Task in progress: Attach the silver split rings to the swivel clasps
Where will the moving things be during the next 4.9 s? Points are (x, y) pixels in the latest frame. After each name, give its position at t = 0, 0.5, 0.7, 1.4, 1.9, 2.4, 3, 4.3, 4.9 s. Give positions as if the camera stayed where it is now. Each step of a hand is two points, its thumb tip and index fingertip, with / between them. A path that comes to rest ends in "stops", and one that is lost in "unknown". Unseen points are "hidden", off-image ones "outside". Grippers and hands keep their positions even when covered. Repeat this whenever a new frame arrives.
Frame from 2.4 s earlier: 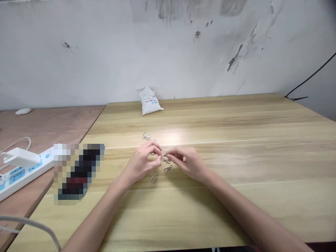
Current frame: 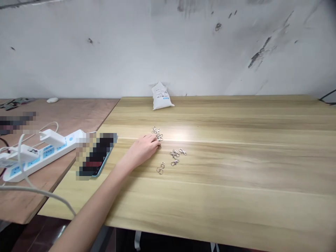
silver swivel clasp: hidden hidden hidden (172, 143) (172, 149) (176, 149) (174, 152) (174, 147) (173, 150)
left hand: (158, 145)/(160, 148) (155, 142)/(159, 141) (155, 141)/(156, 143) (172, 138)/(176, 139) (170, 146)/(173, 147) (170, 146)/(174, 148) (169, 147)/(172, 150) (167, 143)/(167, 147) (169, 144)/(169, 147)

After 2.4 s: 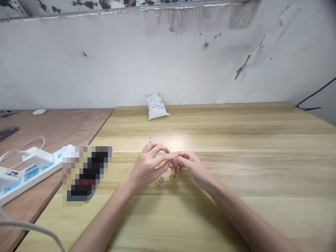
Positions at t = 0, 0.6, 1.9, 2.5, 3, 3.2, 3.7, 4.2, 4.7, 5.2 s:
silver swivel clasp: (174, 162) (172, 165) (172, 159) (171, 162) (172, 164) (171, 163) (167, 165) hidden hidden hidden
silver split ring: (172, 160) hidden (168, 157) (168, 160) (169, 162) (169, 160) (165, 164) (158, 172) stops
left hand: (168, 159)/(172, 160) (167, 159)/(170, 162) (164, 155)/(165, 159) (167, 157)/(167, 160) (167, 160)/(167, 164) (167, 159)/(169, 162) (165, 161)/(166, 164) (156, 170)/(156, 174) (154, 154)/(155, 157) (154, 150)/(154, 153)
right hand: (172, 159)/(174, 166) (172, 160)/(174, 168) (171, 158)/(172, 161) (170, 162)/(169, 162) (180, 154)/(176, 157) (175, 161)/(170, 166) (169, 162)/(170, 168) (174, 156)/(174, 159) (176, 156)/(176, 160) (176, 155)/(177, 160)

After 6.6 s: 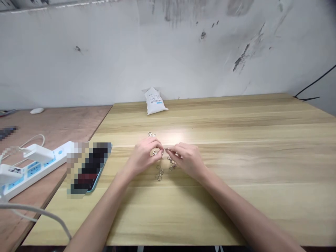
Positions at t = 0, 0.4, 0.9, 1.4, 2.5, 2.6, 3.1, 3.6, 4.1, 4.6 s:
silver swivel clasp: (162, 152) (165, 146) (167, 147) (167, 143) (174, 147) (174, 150) hidden hidden hidden hidden
silver swivel clasp: hidden hidden hidden hidden hidden (158, 148) (166, 152) (167, 154) (167, 151) (167, 149)
left hand: (161, 149)/(162, 152) (161, 144)/(162, 145) (162, 145)/(164, 147) (159, 143)/(161, 145) (154, 147)/(155, 150) (155, 147)/(155, 150) (164, 152)/(164, 156) (165, 156)/(166, 159) (165, 152)/(167, 153) (164, 153)/(166, 155)
right hand: (168, 150)/(167, 153) (166, 149)/(164, 149) (166, 150)/(168, 152) (173, 146)/(168, 147) (177, 147)/(174, 150) (176, 149)/(175, 153) (168, 152)/(166, 156) (169, 153)/(168, 155) (170, 150)/(168, 152) (169, 150)/(167, 151)

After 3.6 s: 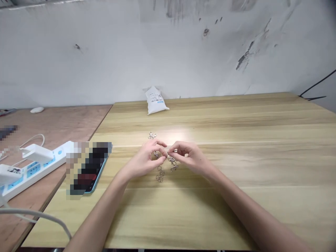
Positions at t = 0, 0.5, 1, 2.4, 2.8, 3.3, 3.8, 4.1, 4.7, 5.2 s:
silver split ring: hidden (166, 152) (166, 149) hidden (167, 151) (166, 155) (165, 152) (167, 150) (165, 147) (161, 144)
left hand: (166, 157)/(168, 160) (166, 153)/(169, 154) (165, 154)/(167, 156) (163, 152)/(166, 152) (167, 151)/(166, 155) (167, 155)/(165, 160) (164, 153)/(162, 157) (164, 151)/(164, 154) (163, 148)/(163, 150) (158, 146)/(159, 148)

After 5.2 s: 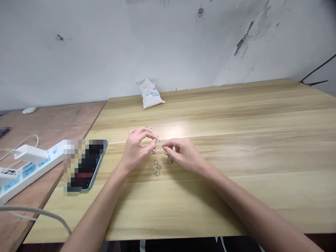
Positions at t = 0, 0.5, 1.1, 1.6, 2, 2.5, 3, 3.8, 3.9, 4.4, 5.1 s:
silver split ring: hidden hidden hidden hidden hidden hidden hidden hidden hidden (151, 147) (158, 148)
left hand: (154, 140)/(155, 142) (153, 139)/(154, 141) (160, 143)/(159, 146) (160, 144)/(160, 147) (161, 145)/(161, 147) (161, 144)/(162, 145) (160, 145)/(160, 148) (158, 145)/(159, 148) (154, 155)/(154, 158) (150, 152)/(152, 151) (158, 146)/(159, 148)
right hand: (165, 149)/(162, 153) (167, 151)/(163, 153) (164, 148)/(161, 149) (168, 143)/(164, 145) (170, 142)/(165, 143) (166, 147)/(165, 151) (171, 140)/(171, 142) (162, 156)/(165, 164) (167, 147)/(170, 153) (161, 155)/(161, 159) (161, 152)/(155, 153)

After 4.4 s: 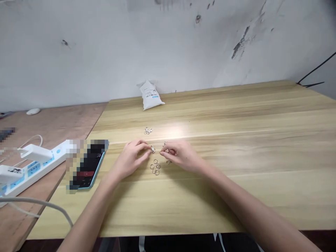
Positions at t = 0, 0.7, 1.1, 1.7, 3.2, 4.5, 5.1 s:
silver swivel clasp: (153, 150) (157, 152) (158, 156) (162, 150) (160, 148) hidden hidden
silver split ring: (151, 148) (158, 148) (160, 151) (161, 150) (159, 148) (153, 161) hidden
left hand: (150, 152)/(152, 152) (157, 146)/(159, 148) (158, 150)/(160, 149) (159, 151)/(160, 152) (155, 147)/(158, 149) (149, 160)/(151, 160) (155, 173)/(164, 161)
right hand: (161, 155)/(161, 159) (160, 152)/(155, 153) (160, 152)/(157, 157) (164, 149)/(163, 152) (163, 149)/(161, 147) (175, 139)/(172, 141) (163, 159)/(156, 145)

